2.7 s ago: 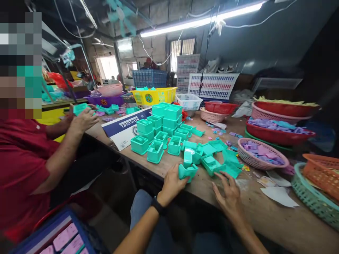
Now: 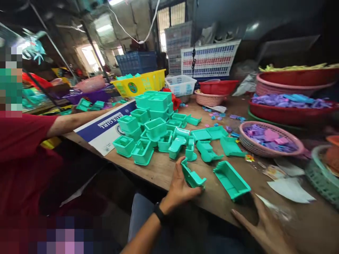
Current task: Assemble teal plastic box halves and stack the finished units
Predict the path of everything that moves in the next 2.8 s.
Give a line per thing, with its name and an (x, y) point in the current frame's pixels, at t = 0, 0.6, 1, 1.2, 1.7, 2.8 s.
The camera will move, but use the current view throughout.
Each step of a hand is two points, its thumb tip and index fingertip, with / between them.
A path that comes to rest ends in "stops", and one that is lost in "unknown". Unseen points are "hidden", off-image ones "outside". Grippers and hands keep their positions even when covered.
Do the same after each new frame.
teal plastic box half: (192, 176) (192, 179) (191, 184) stops
teal plastic box half: (231, 180) (211, 183) (204, 190) (205, 188) stops
left hand: (200, 187)/(185, 157) (197, 198)/(191, 161) (196, 205)/(190, 166) (198, 207)/(190, 167) (197, 209)/(189, 167) (202, 210)/(192, 167)
right hand: (235, 208)/(245, 192) (211, 205)/(207, 161) (204, 215)/(205, 170) (203, 211)/(204, 170) (201, 209)/(205, 168) (201, 209)/(205, 169)

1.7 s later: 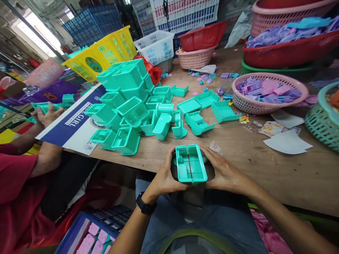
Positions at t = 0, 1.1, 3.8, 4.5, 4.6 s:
teal plastic box half: (183, 164) (183, 164) (191, 160) (191, 161) (195, 164)
teal plastic box half: (198, 163) (197, 163) (196, 170) (195, 173) (199, 176)
left hand: (192, 187)/(178, 147) (196, 188)/(181, 147) (200, 183)/(183, 159) (196, 186)/(180, 155) (196, 188)/(181, 156)

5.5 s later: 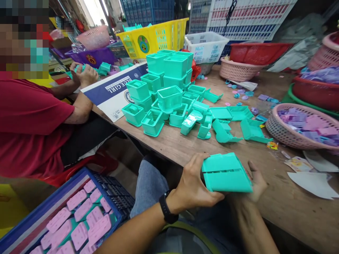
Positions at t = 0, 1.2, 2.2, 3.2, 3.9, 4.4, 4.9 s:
teal plastic box half: (225, 177) (214, 169) (222, 171) (224, 170) (226, 169) stops
teal plastic box half: (222, 163) (214, 157) (222, 159) (221, 159) (224, 158) stops
left hand: (224, 193)/(214, 159) (222, 184)/(212, 157) (226, 189)/(213, 151) (228, 188)/(211, 155) (235, 187)/(217, 152) (231, 184)/(215, 149) (232, 185)/(216, 144)
right hand: (247, 159)/(230, 165) (220, 151)/(212, 150) (243, 157)/(224, 155) (208, 178)/(231, 153) unknown

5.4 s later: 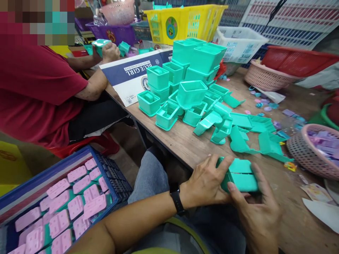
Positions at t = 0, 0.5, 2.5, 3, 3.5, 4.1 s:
teal plastic box half: (240, 179) (238, 186) (244, 198) (241, 189) (234, 193) (237, 200)
left hand: (243, 197)/(235, 159) (245, 205)/(229, 162) (236, 211)/(226, 175) (226, 211)/(205, 152) (228, 210)/(238, 177) (230, 217)/(239, 190)
right hand: (228, 180)/(251, 164) (295, 181)/(255, 159) (331, 195)/(252, 170) (306, 193)/(253, 156) (271, 203)/(235, 163) (276, 205)/(239, 164)

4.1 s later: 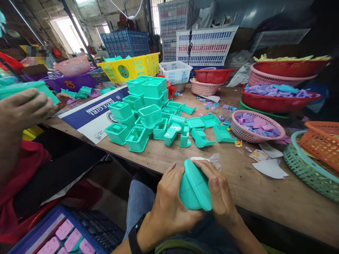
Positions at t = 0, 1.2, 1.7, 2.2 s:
teal plastic box half: (194, 186) (196, 186) (180, 161) (188, 145)
left hand: (199, 204)/(194, 178) (209, 203)/(184, 165) (164, 153)/(172, 151) (167, 137)/(190, 142)
right hand: (209, 176)/(189, 158) (206, 166)/(196, 163) unknown

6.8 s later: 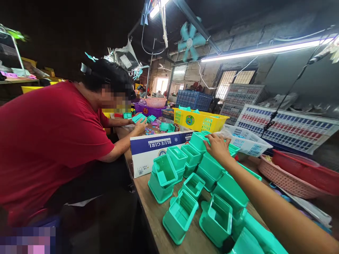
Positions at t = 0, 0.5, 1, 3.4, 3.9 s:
right hand: (205, 141)/(204, 139) (206, 142)/(207, 143) (169, 175)/(172, 163) unknown

